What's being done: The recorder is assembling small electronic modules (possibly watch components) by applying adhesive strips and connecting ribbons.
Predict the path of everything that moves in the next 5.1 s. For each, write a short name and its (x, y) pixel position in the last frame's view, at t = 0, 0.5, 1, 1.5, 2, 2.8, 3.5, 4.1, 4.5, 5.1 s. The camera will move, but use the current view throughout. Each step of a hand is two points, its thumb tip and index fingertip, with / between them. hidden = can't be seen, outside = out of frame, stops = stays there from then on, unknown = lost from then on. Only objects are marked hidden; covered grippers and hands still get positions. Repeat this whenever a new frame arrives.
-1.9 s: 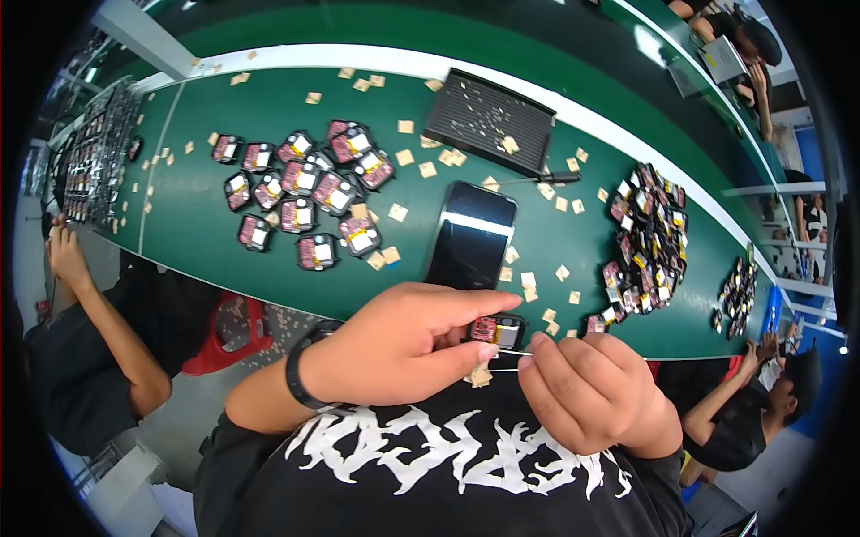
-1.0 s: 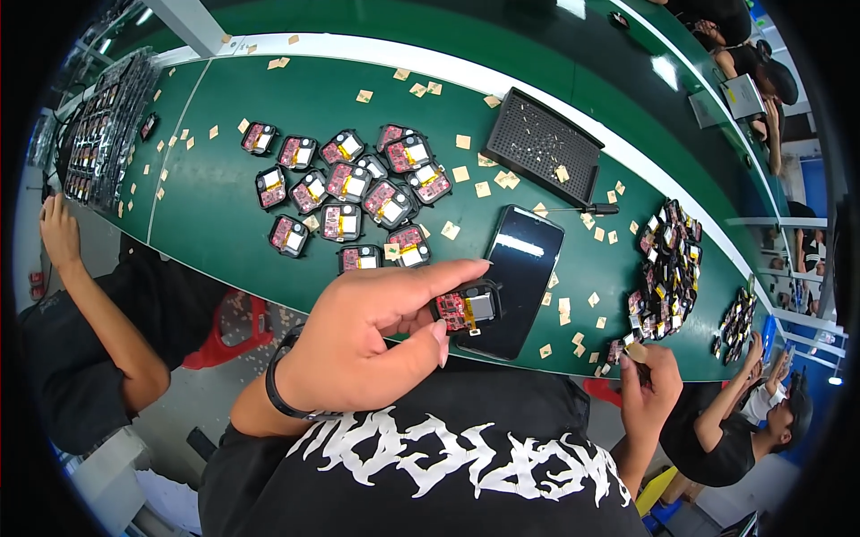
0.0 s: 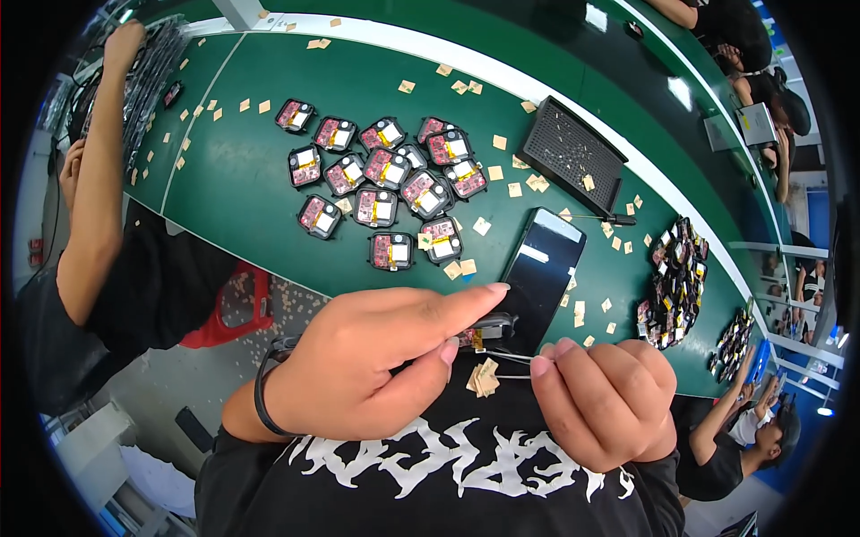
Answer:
metal tweezers with paper backings stuck on the tip: (513, 367) (508, 368) (511, 375) (507, 378) (505, 386) (511, 388) (512, 381) (512, 379) (508, 376) (644, 358)
black watch module with pink circuit board: (484, 330) (503, 351) (525, 357) (534, 358) (543, 368) (530, 369) (540, 355) (557, 358) (560, 355) (371, 189)
left hand: (439, 342)/(500, 287) (458, 354)/(514, 302) (469, 360)/(525, 306) (468, 365)/(523, 313) (478, 367)/(524, 328) (473, 366)/(505, 330) (463, 354)/(514, 314) (460, 362)/(522, 330) (461, 357)/(523, 323) (338, 196)/(337, 164)
right hand: (560, 360)/(553, 362) (548, 364)/(546, 359) (548, 364)/(544, 367) (554, 365)/(544, 372) (545, 379)/(539, 383) (558, 392)/(550, 388) (545, 387)/(550, 379) (544, 387)/(547, 378) (544, 390)/(543, 376) (633, 365)/(647, 358)

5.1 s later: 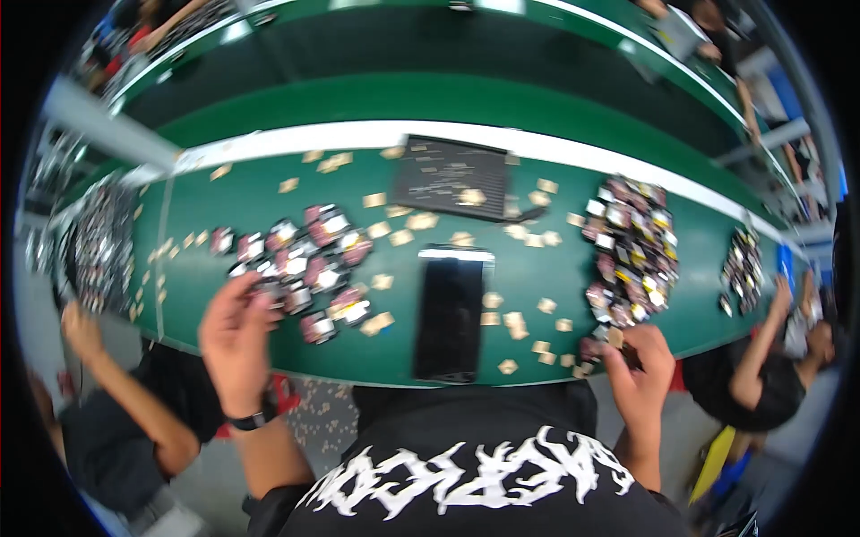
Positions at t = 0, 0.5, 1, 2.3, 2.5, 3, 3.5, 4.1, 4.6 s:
metal tweezers with paper backings stuck on the tip: (615, 341) (587, 374) (576, 385) (558, 343) (567, 342) (546, 348) (536, 346) (534, 350) (552, 341)
black watch module with pink circuit board: (266, 295) (232, 244) (297, 240) hidden hidden hidden hidden hidden hidden
black watch module with pink circuit board: (593, 349) (581, 348) (578, 354) (510, 328) (512, 328) (508, 331) (520, 338) (518, 356) (510, 348)
left hand: (263, 300)/(256, 274) (220, 246)/(214, 231) (442, 318)/(425, 325) (513, 341)/(519, 303) (513, 340)/(519, 302) (511, 343)/(517, 305) (511, 351)/(523, 315) (513, 364)/(530, 337) (511, 350)/(523, 333)
right hand: (606, 352)/(618, 341) (580, 376)/(599, 338) (570, 370)/(593, 346) (557, 361)/(549, 350) (555, 367)/(548, 344) (547, 363)/(530, 361) (532, 361)/(524, 366) (526, 364)/(524, 332) (532, 358)/(530, 345)

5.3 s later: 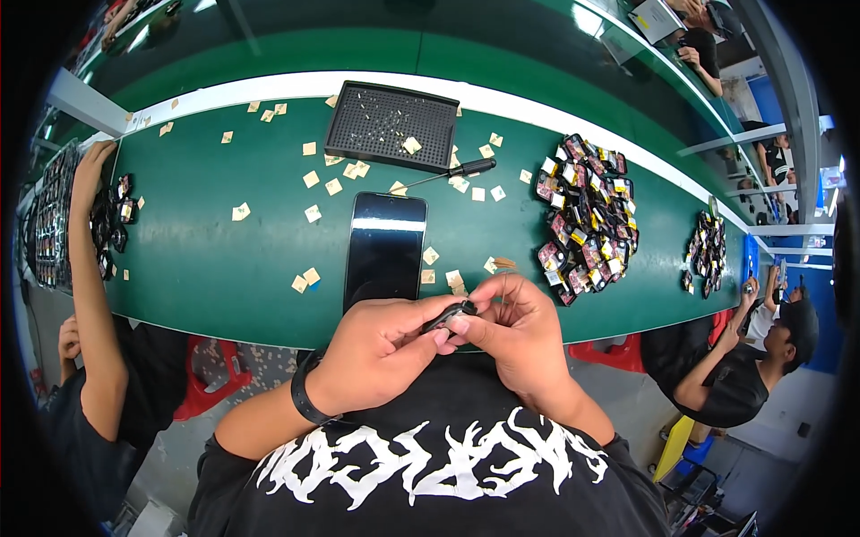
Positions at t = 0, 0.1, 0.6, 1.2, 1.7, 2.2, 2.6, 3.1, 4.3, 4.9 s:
metal tweezers with paper backings stuck on the tip: (503, 285) (496, 284) (485, 276) (531, 280) (597, 308) (581, 312) (608, 324) (564, 357) (457, 308) (462, 302)
black watch module with pink circuit board: (450, 318) (446, 322) (433, 322) (410, 308) (300, 287) (308, 286) (282, 275) (200, 233) (176, 220) (176, 220)
black watch module with pink circuit board: hidden hidden hidden hidden hidden (572, 291) (588, 295) (543, 315) (410, 282) (434, 289)
left hand: (437, 336)/(460, 303) (436, 338)/(461, 309) (432, 333)/(453, 302) (415, 324)/(427, 285) (292, 281)/(296, 243) (304, 323)/(323, 253) (299, 305)/(304, 244) (207, 239)/(206, 219) (411, 303)/(414, 239) (415, 313)/(430, 265)
right hand: (464, 313)/(476, 295) (454, 321)/(466, 300) (449, 315)/(455, 296) (502, 316)/(503, 298) (583, 313)/(597, 303) (589, 306)/(590, 289) (593, 317)/(601, 304) (543, 338)/(557, 324) (466, 333)/(473, 319) (450, 321)/(463, 314)

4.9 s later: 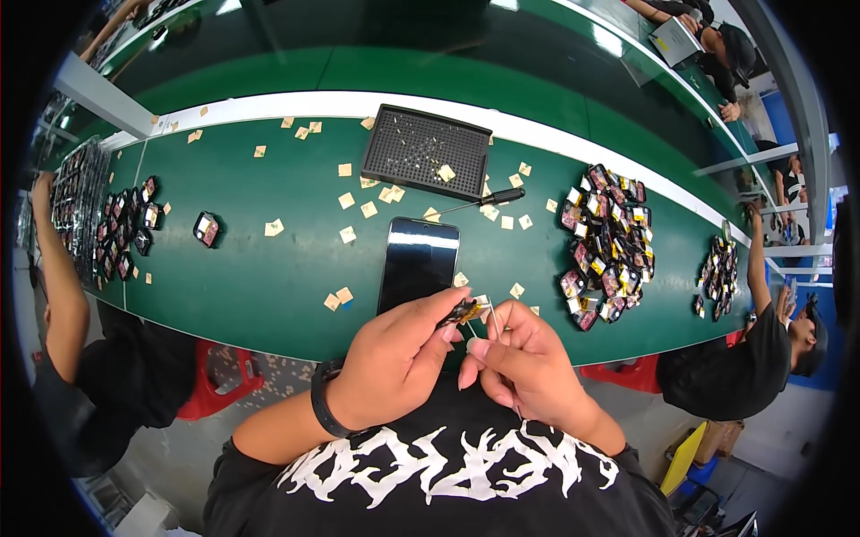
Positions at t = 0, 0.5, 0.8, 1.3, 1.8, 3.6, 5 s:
metal tweezers with paper backings stuck on the tip: (489, 325) (484, 332) (510, 332) (505, 341) (498, 335) (483, 297) (606, 312)
black watch module with pink circuit board: (464, 313) (447, 329) (446, 328) (450, 337) (452, 334) (445, 337) (258, 269)
left hand: (444, 334)/(462, 290) (443, 335)/(459, 296) (442, 342)/(459, 297) (447, 343)/(460, 315) (450, 343)/(466, 318) (429, 342)/(448, 317) (252, 265)/(255, 255)
right hand: (477, 342)/(489, 336) (485, 348)/(501, 337) (497, 352)/(505, 307) (478, 352)/(483, 340) (479, 347)/(481, 335) (452, 337)/(461, 324) (589, 326)/(602, 311)

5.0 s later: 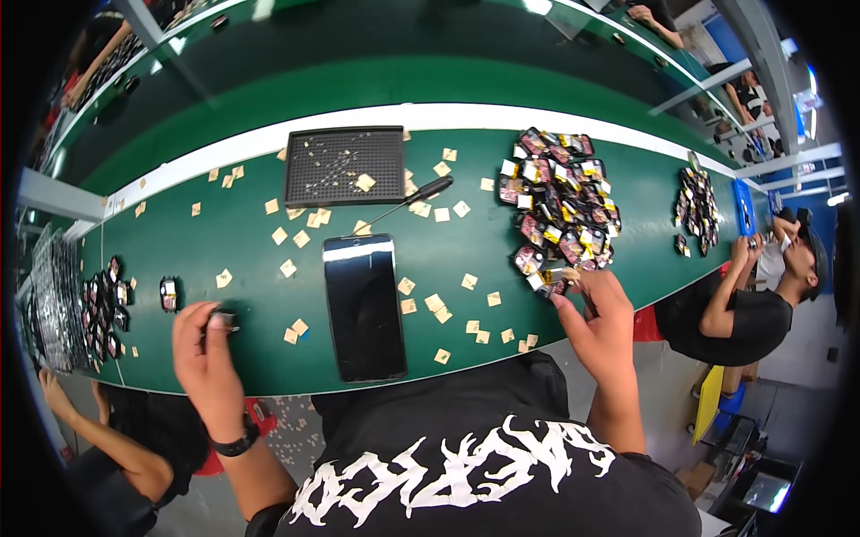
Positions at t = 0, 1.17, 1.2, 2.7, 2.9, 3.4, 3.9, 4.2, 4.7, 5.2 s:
metal tweezers with paper backings stuck on the tip: (575, 281) (529, 386) (529, 386) (476, 332) (461, 340) (466, 319) (457, 323) (465, 341) (467, 351) (487, 305)
black watch module with pink circuit board: (219, 322) (187, 315) stops
black watch module with pink circuit board: (555, 281) (477, 338) (478, 339) (418, 307) (414, 311) (429, 318) (421, 315) (429, 325) (425, 325) (434, 329)
left hand: (215, 318)/(216, 309) (466, 314)/(478, 289) (467, 316)/(480, 290) (414, 323)/(413, 282) (404, 326)/(408, 284) (423, 336)/(423, 298) (407, 332)/(413, 296) (412, 340)/(422, 302) (412, 344)/(416, 306) (430, 345)/(428, 306)
right hand: (560, 300)/(570, 281) (519, 357)/(506, 348) (517, 355)/(505, 344) (488, 349)/(484, 337) (467, 363)/(471, 350) (458, 342)/(477, 333) (453, 341)/(475, 333) (465, 353)/(483, 340) (479, 371)/(487, 358) (472, 327)/(476, 308)

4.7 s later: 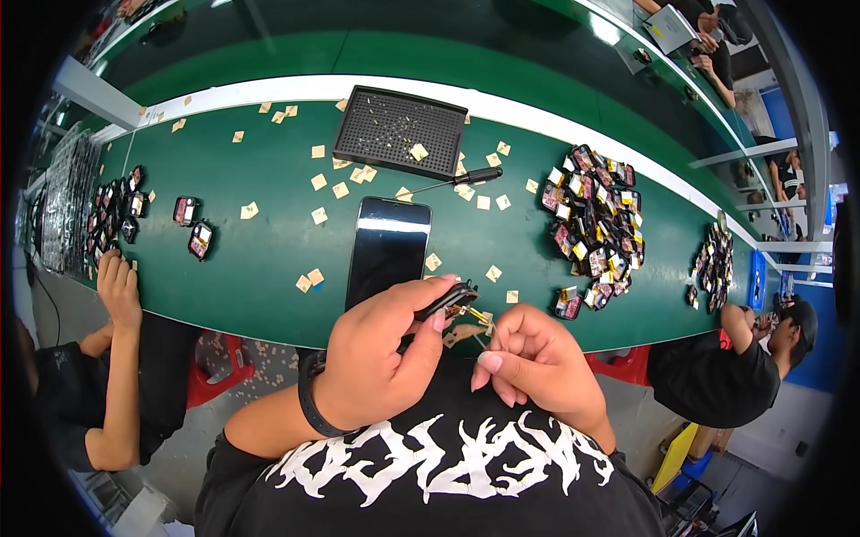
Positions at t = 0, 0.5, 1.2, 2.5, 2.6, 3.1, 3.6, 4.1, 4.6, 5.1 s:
metal tweezers with paper backings stuck on the tip: (480, 338) (512, 298) (499, 313) (498, 336) (505, 334) (511, 341) (521, 320) (514, 321) (517, 294) (500, 306)
black watch module with pink circuit board: (449, 302) (456, 308) (457, 313) (452, 316) (453, 318) (465, 327) (466, 327) (471, 325) (466, 333) (458, 332)
left hand: (430, 318)/(444, 280) (448, 323)/(456, 284) (449, 328)/(459, 294) (452, 324)/(462, 304) (453, 324)/(462, 306) (458, 336)/(468, 315) (458, 337)/(470, 314) (455, 345)/(468, 315) (454, 351)/(473, 321) (449, 346)/(460, 320)
right hand: (487, 361)/(497, 350) (493, 315)/(501, 298) (485, 316)/(494, 310) (485, 339)/(487, 320) (485, 340)/(487, 324) (479, 342)/(489, 330) (489, 342)/(498, 332) (482, 337)/(491, 332) (475, 335)/(486, 324) (473, 338)/(478, 331)

